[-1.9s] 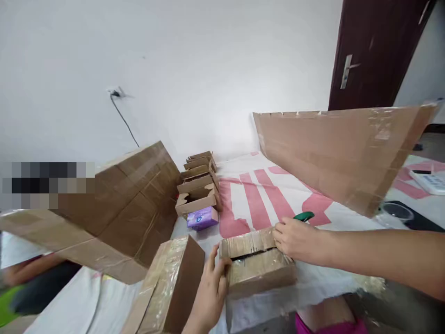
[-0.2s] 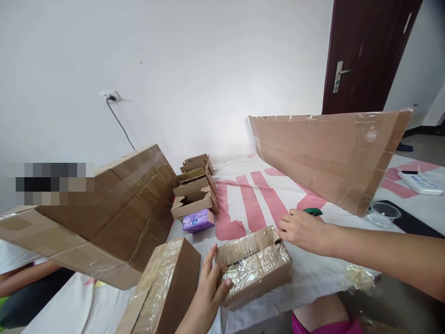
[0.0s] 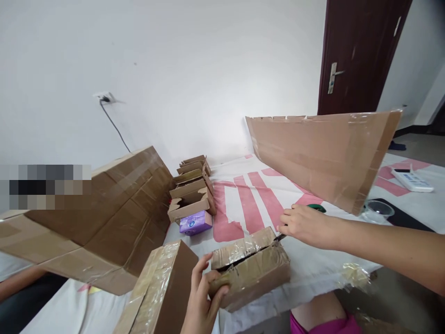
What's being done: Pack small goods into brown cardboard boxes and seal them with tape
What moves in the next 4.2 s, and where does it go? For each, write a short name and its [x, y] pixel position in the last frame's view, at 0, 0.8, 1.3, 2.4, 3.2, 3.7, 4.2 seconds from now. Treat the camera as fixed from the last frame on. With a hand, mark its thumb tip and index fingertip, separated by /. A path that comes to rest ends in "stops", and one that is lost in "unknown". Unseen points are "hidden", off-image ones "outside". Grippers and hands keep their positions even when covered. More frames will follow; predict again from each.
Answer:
small cardboard box with notched flaps: [250, 268] [256, 270] [255, 268] [255, 272] [264, 263] [260, 274] [266, 294]
green utility knife: [303, 217] [297, 233] [316, 257] stops
pink and blue wet wipes pack: hidden [251, 263] [251, 263] [251, 263] [258, 266] [254, 281] hidden
left hand: [222, 284]/[221, 279] [237, 316]/[238, 308] [228, 300]/[235, 296] [211, 283]/[212, 268] [237, 322]/[229, 296] [223, 293]/[216, 256] [226, 332]/[219, 290]
right hand: [291, 229]/[288, 234] [301, 239]/[291, 227] [283, 236]/[282, 232] [323, 242]/[320, 241] [299, 262]/[294, 239] [304, 279]/[296, 256] [308, 308]/[302, 276]

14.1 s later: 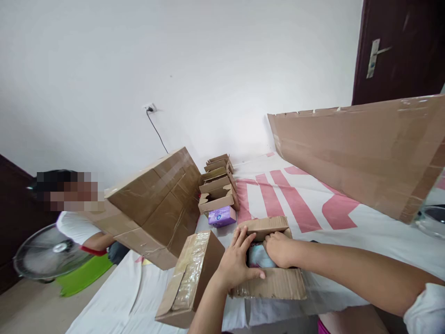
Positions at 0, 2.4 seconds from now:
small cardboard box with notched flaps: [268, 260] [269, 213]
pink and blue wet wipes pack: [261, 256] [292, 281]
left hand: [266, 280]/[255, 235] [282, 294]/[268, 266]

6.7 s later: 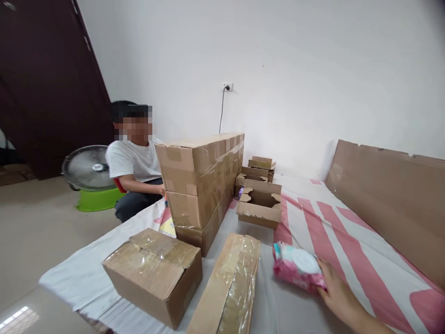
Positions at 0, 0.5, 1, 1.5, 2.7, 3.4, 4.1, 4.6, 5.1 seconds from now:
green utility knife: hidden hidden outside outside [408, 316] outside outside outside outside
pink and blue wet wipes pack: [298, 266] [252, 227] [256, 226] stops
long taped cardboard box: [228, 288] [228, 288] [228, 288] [275, 315] outside outside outside outside outside
right hand: [320, 283]/[312, 257] [263, 237]/[267, 219] [275, 314]/[271, 281] outside outside/[370, 329] outside outside outside outside

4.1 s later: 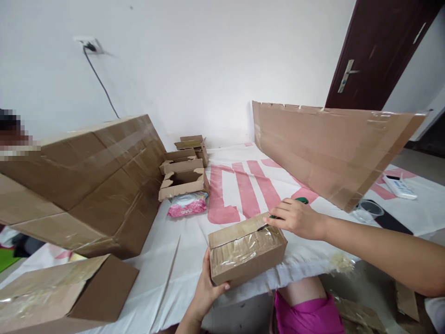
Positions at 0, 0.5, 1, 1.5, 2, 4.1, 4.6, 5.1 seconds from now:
green utility knife: [291, 207] [298, 206] [296, 214] [301, 243] stops
long taped cardboard box: [247, 250] [249, 249] [252, 249] [258, 245] [242, 260] [227, 249] [227, 249] [242, 262]
small blue clip: hidden hidden hidden hidden hidden [305, 208] [350, 222] [367, 236]
left hand: [227, 283]/[211, 246] [228, 284]/[212, 245] [228, 287]/[212, 244] [230, 295]/[212, 244] [194, 279]/[197, 250] unknown
right hand: [279, 218]/[268, 220] [288, 212]/[275, 215] [302, 216]/[288, 210] [291, 235]/[283, 223] [278, 270]/[275, 235] [298, 209]/[299, 208] [340, 222]/[339, 221] [270, 242]/[262, 227]

